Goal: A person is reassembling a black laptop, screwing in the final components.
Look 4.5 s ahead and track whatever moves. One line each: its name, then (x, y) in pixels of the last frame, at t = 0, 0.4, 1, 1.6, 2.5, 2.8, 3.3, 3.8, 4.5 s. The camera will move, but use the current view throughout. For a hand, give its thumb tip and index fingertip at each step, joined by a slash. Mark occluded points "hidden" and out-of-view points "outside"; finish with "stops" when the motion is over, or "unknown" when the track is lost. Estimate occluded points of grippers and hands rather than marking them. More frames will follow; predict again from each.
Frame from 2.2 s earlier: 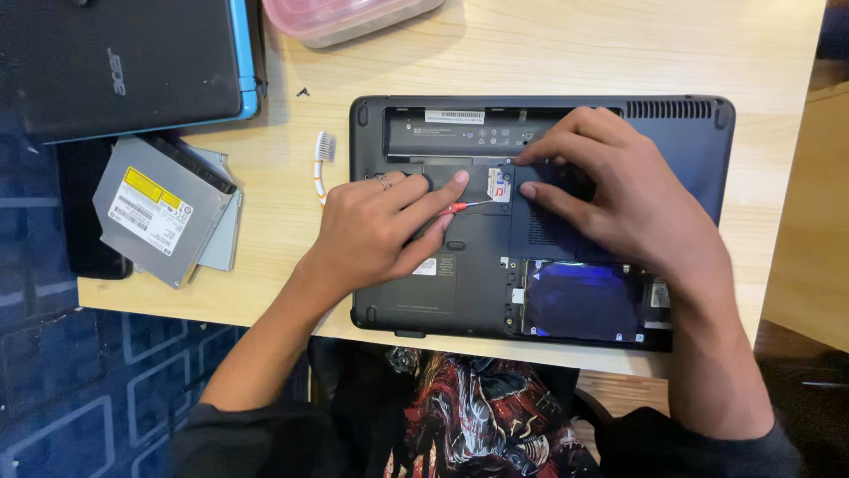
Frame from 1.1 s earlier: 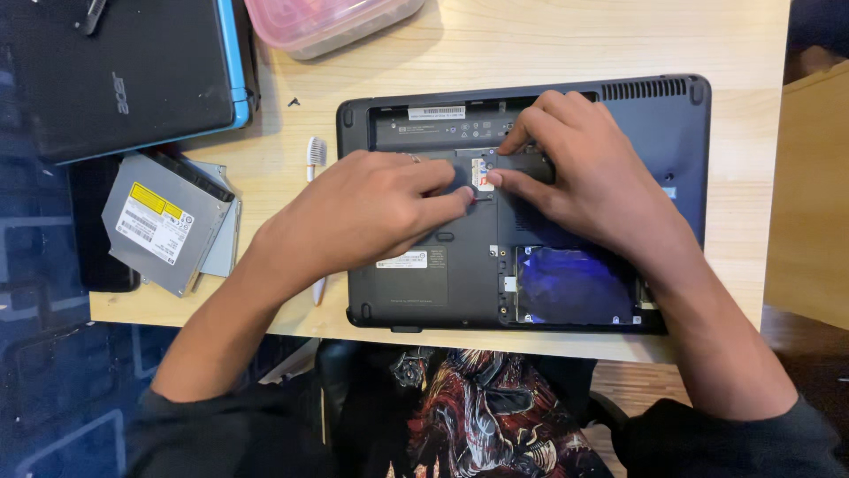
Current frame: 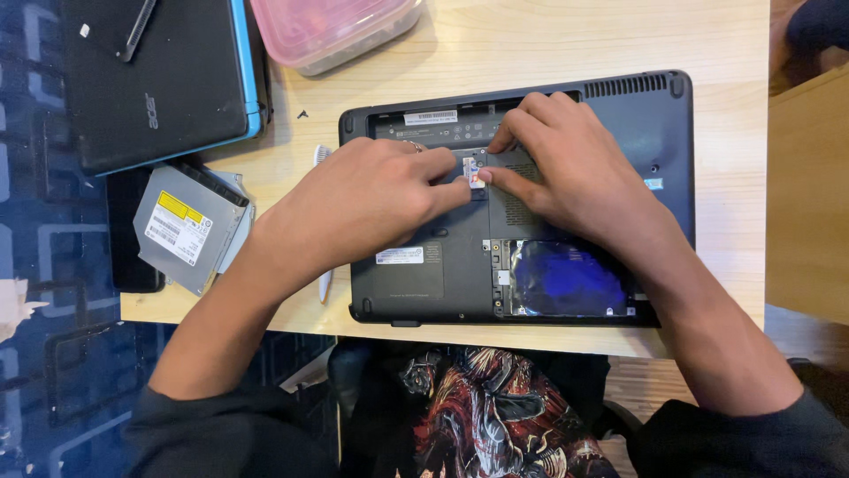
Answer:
left hand: (426, 199)/(452, 187) (433, 201)/(455, 192) (452, 187)/(451, 207) (470, 179)/(461, 183) (488, 191)/(467, 198) (469, 182)/(481, 190) (477, 183)/(487, 193) (493, 185)/(494, 206) (571, 128)/(558, 102)
right hand: (484, 177)/(499, 152) (485, 177)/(498, 152) (502, 182)/(508, 155) (499, 178)/(509, 151) (497, 179)/(505, 155) (510, 174)/(514, 158) (514, 181)/(514, 160) (514, 175)/(521, 165) (513, 184)/(493, 182)

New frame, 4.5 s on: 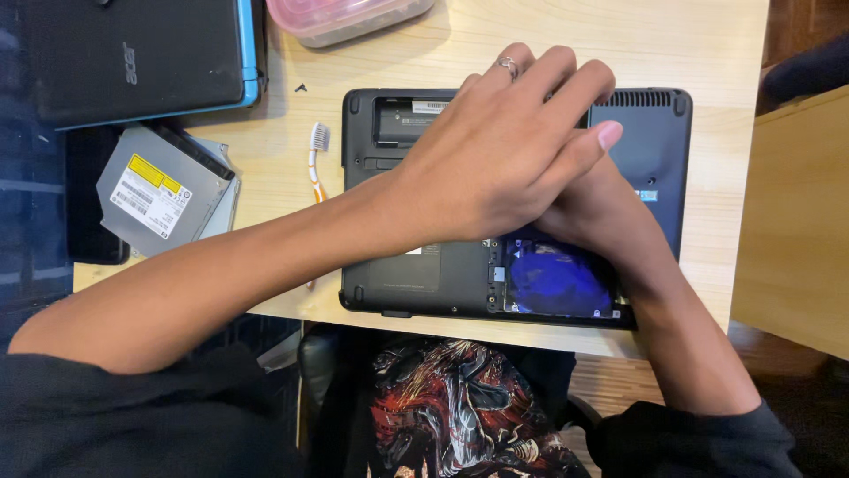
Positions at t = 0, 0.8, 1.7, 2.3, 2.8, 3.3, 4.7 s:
left hand: (609, 134)/(593, 107) (600, 153)/(617, 86) (610, 196)/(632, 109) (631, 176)/(642, 82) (615, 157)/(621, 77) (590, 176)/(546, 138) (319, 84)/(321, 121)
right hand: (524, 183)/(504, 179) (529, 187)/(520, 187) (517, 204)/(511, 207) (516, 201)/(510, 206) (529, 170)/(520, 182) (522, 169)/(514, 185) (465, 173)/(479, 157)

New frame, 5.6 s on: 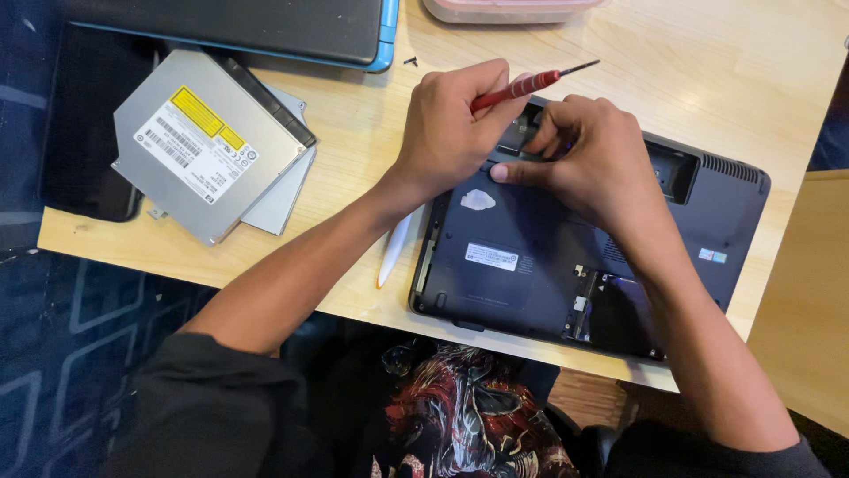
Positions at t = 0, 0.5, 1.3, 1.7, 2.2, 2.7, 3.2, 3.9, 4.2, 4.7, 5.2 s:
red precision screwdriver: (520, 89) (526, 92) (516, 83) (517, 59) (512, 79) (568, 134) (614, 213) (835, 158) (834, 148) (782, 151) (787, 144)
left hand: (525, 92)/(472, 119) (526, 95)/(477, 118) (538, 89)/(478, 116) (533, 80)/(472, 111) (530, 92)/(474, 123) (555, 143)/(513, 144) (576, 227)/(560, 207) (565, 210)/(548, 200) (561, 214)/(537, 207) outside outside
right hand: (492, 171)/(542, 166) (604, 220)/(606, 186) (571, 305)/(620, 236) (781, 283)/(761, 249) (747, 173)/(771, 161) (764, 158)/(755, 159) (607, 239)/(605, 171) (815, 154)/(788, 194) (809, 139)/(778, 174) (764, 145)/(742, 158) (772, 139)/(751, 150)

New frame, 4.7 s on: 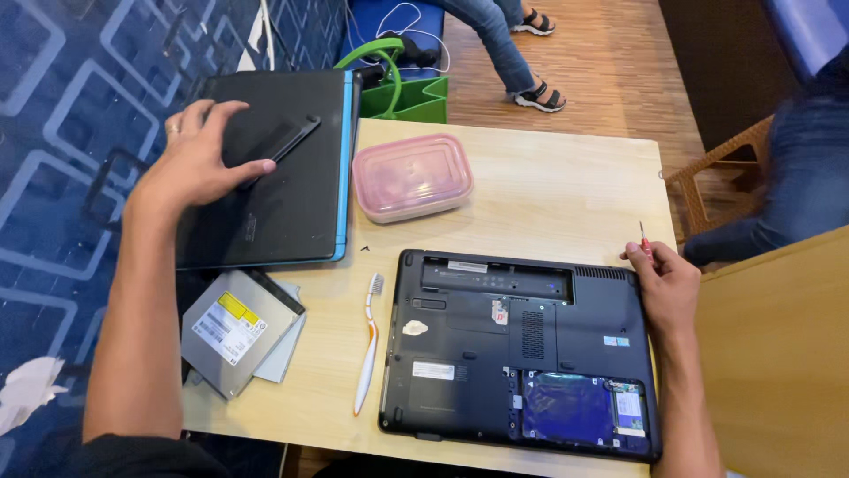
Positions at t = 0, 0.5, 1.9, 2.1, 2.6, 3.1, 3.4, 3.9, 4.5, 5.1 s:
red precision screwdriver: (646, 247) (646, 242) (690, 347) (686, 348) (734, 374) (710, 373) (691, 379) (690, 384) stops
black vented cover panel: (272, 146) (271, 129) (570, 355) (569, 362) (551, 386) (563, 392) (566, 392) (576, 394) stops
left hand: (268, 168)/(245, 110) (273, 166)/(247, 102) (557, 391)/(577, 341) (562, 409)/(576, 347) (560, 425)/(574, 388) (566, 429)/(581, 394) (570, 435)/(579, 399) (578, 442)/(583, 407) (575, 448)/(584, 405) (540, 429)/(552, 387)
right hand: (631, 245)/(624, 257) (633, 240)/(627, 250) (639, 358)/(688, 374) (636, 357)/(687, 374) (688, 365)/(718, 397) (667, 367)/(702, 397) (638, 390)/(689, 403) (644, 394)/(690, 407) (636, 393)/(681, 405) (639, 394)/(683, 405)

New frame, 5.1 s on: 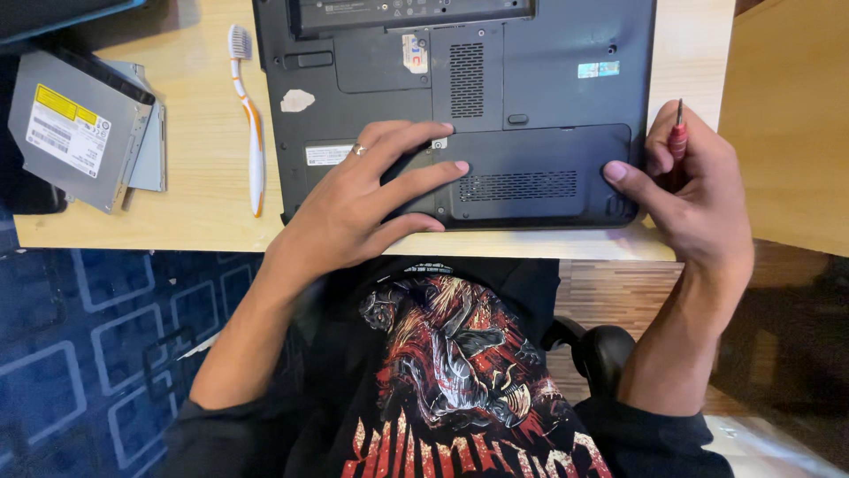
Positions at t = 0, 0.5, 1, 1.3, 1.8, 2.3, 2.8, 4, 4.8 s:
red precision screwdriver: (678, 139) (676, 139) (677, 136) (680, 132) (680, 137) (671, 141) (677, 146) (667, 139) (665, 128)
left hand: (445, 223)/(461, 166) (447, 215)/(457, 171) (438, 207)/(461, 170) (435, 191)/(452, 156) (434, 201)/(456, 129) (434, 202)/(454, 130) (427, 182)/(411, 159) (407, 178)/(413, 189) (431, 206)/(439, 130)
right hand: (608, 165)/(667, 173) (605, 162)/(664, 172) (608, 160)/(662, 167) (605, 158)/(662, 165) (610, 160)/(666, 169) (605, 160)/(662, 168) (606, 168)/(660, 175) (609, 158)/(658, 168) (586, 164)/(657, 151)

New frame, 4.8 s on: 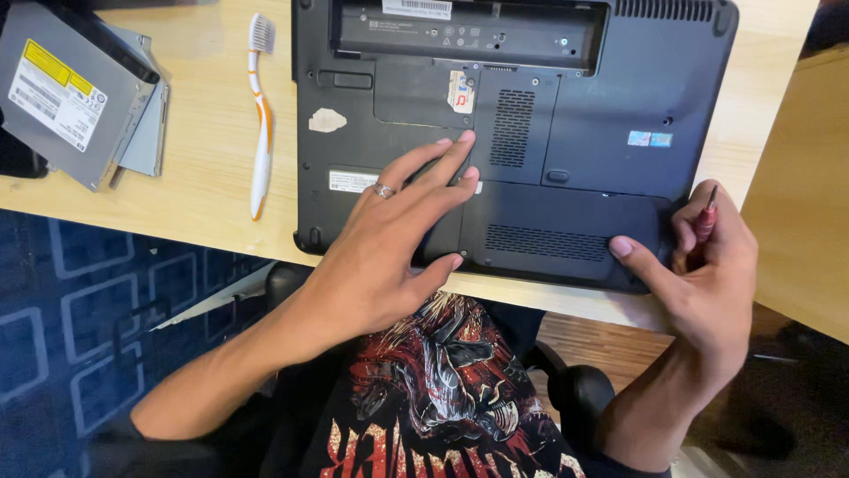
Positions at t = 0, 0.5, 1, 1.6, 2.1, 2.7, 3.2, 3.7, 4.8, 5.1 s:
red precision screwdriver: (704, 223) (701, 218) (701, 207) (707, 220) (693, 233) (707, 245) (703, 269) (714, 262) (663, 352) (489, 280)
black vented cover panel: (564, 235) (565, 229) (567, 227) (565, 223) (566, 221) (575, 228) (576, 229) (571, 228) (530, 250) (530, 250)
left hand: (454, 258)/(479, 186) (467, 252)/(476, 181) (473, 260)/(496, 178) (488, 264)/(503, 193) (485, 257)/(501, 197) (498, 252)/(501, 200) (593, 272)/(641, 243) (485, 259)/(587, 239) (568, 369)/(581, 318) (463, 288)/(466, 260)
right hand: (616, 237)/(691, 243) (611, 229)/(690, 247) (597, 220)/(686, 218) (613, 245)/(697, 236) (617, 258)/(679, 253) (630, 271)/(680, 264) (624, 271)/(678, 283) (630, 267)/(684, 281) (663, 347)/(637, 344) (481, 295)/(484, 233)

